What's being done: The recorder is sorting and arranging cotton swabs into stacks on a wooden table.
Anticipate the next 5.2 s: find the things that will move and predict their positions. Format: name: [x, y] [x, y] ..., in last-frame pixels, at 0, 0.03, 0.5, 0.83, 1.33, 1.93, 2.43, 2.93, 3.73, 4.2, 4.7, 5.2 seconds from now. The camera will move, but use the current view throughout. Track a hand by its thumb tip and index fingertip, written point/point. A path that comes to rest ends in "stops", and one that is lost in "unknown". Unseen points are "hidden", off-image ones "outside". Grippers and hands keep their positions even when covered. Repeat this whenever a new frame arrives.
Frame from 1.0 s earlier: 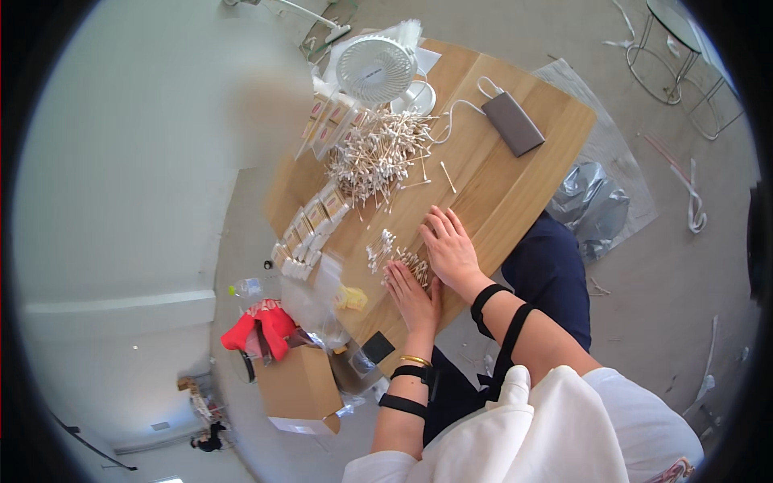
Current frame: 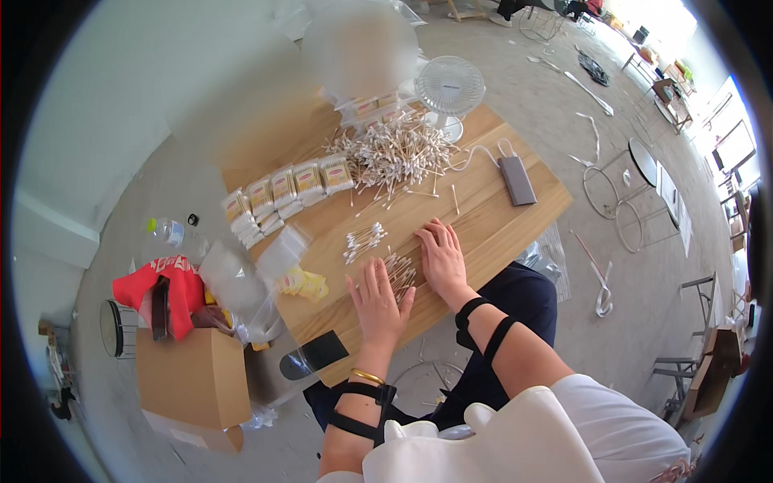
bunch of wooden cotton swabs: [396, 273] [396, 273] [400, 273] [395, 271] [390, 273] [383, 275] [382, 269] [389, 275] [390, 282] [390, 286] [382, 256] [390, 284]
left hand: [412, 288]/[380, 262] [413, 288]/[378, 261] [410, 293]/[380, 259] [400, 291]/[381, 261] [399, 291]/[383, 261] [378, 291]/[372, 256] [405, 287]/[370, 258] [409, 296]/[370, 266] unknown
right hand: [425, 245]/[419, 231] [425, 245]/[419, 231] [425, 250]/[413, 235] [414, 254]/[404, 249] [385, 263]/[376, 259] [423, 249]/[418, 242] [419, 251]/[416, 242] stops

